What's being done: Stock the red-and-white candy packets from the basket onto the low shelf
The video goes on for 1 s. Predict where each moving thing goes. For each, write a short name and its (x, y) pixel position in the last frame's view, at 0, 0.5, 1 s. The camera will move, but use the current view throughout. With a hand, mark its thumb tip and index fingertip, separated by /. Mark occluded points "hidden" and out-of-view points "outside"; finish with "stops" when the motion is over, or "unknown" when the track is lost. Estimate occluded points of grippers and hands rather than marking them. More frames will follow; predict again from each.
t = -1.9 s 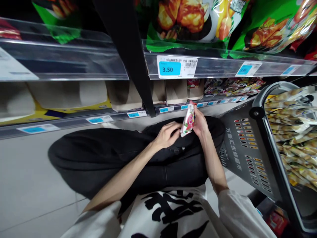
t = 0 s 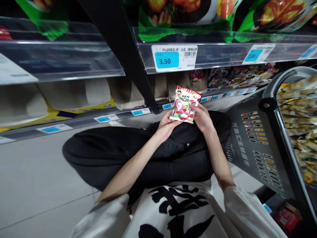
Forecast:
red-and-white candy packet: (185, 105) (182, 110) (196, 96)
left hand: (182, 122)/(178, 110) (182, 121)/(167, 100) (194, 108)/(191, 93)
right hand: (191, 105)/(190, 102) (188, 111)/(188, 107) (207, 105)/(214, 94)

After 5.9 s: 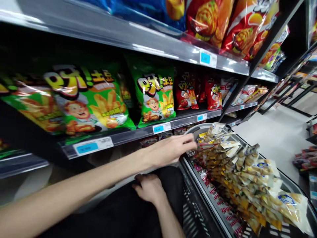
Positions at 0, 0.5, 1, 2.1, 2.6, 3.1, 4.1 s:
red-and-white candy packet: (191, 151) (114, 209) (100, 187) (122, 165) (125, 165) (126, 165) (130, 163)
left hand: (180, 148)/(193, 152) (116, 192)/(125, 195) (84, 179)/(99, 165) (116, 181)/(120, 172) (116, 184)/(117, 175) (119, 182)/(120, 171) (113, 186)/(118, 170)
right hand: (133, 186)/(136, 178) (125, 182)/(116, 196) (100, 199)/(109, 185) (126, 158)/(133, 167) (133, 156)/(134, 163) (131, 157)/(135, 156) (137, 154)/(143, 152)

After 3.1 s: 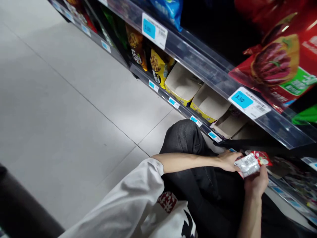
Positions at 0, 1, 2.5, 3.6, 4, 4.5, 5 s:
red-and-white candy packet: (252, 163) (259, 168) (241, 172) (238, 170) (238, 169) (238, 170) (242, 164)
left hand: (243, 172)/(244, 160) (248, 178)/(251, 165) (239, 190)/(233, 175) (227, 179)/(234, 167) (229, 181)/(234, 166) (230, 181)/(235, 167) (233, 176)/(236, 159)
right hand: (262, 164)/(258, 162) (268, 167)/(266, 166) (261, 176)/(243, 166) (254, 171)/(247, 167) (253, 171)/(248, 167) (254, 171)/(248, 167) (252, 167)/(245, 164)

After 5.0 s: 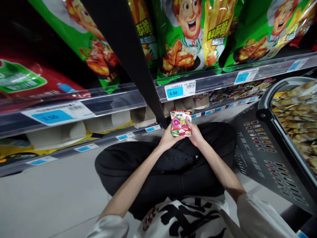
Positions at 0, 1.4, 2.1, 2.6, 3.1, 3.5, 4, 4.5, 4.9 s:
right hand: (185, 119)/(182, 122) (190, 117)/(185, 119) (190, 117)/(184, 119) (189, 117)/(183, 120) (189, 117)/(183, 119) (189, 117)/(183, 118) (189, 117)/(183, 118) (192, 116)/(185, 117) (192, 116)/(183, 118)

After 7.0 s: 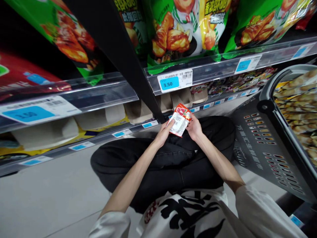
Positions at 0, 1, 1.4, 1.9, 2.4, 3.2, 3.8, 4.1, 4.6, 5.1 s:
left hand: (175, 119)/(178, 119) (175, 119)/(178, 119) (175, 120)/(178, 119) (175, 119)/(178, 119) (175, 120)/(178, 119) (175, 120)/(178, 119) (175, 120)/(178, 119) (173, 119)/(176, 118) (183, 129)/(178, 114) (182, 131)/(177, 116)

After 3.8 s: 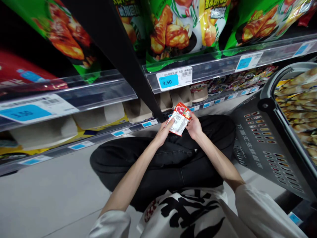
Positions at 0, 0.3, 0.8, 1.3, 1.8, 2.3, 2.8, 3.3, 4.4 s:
left hand: (175, 119)/(178, 118) (172, 118)/(175, 116) (183, 128)/(178, 113) (182, 130)/(177, 115) (182, 131)/(176, 115) (182, 131)/(176, 115) (182, 131)/(176, 115) (182, 131)/(177, 115) (177, 129)/(185, 126)
right hand: (190, 112)/(187, 114) (187, 112)/(186, 113) (187, 110)/(181, 112) (193, 109)/(182, 111) (192, 109)/(183, 111) (192, 109)/(183, 111) (192, 109)/(182, 111) (191, 109)/(181, 111) (186, 112)/(175, 111)

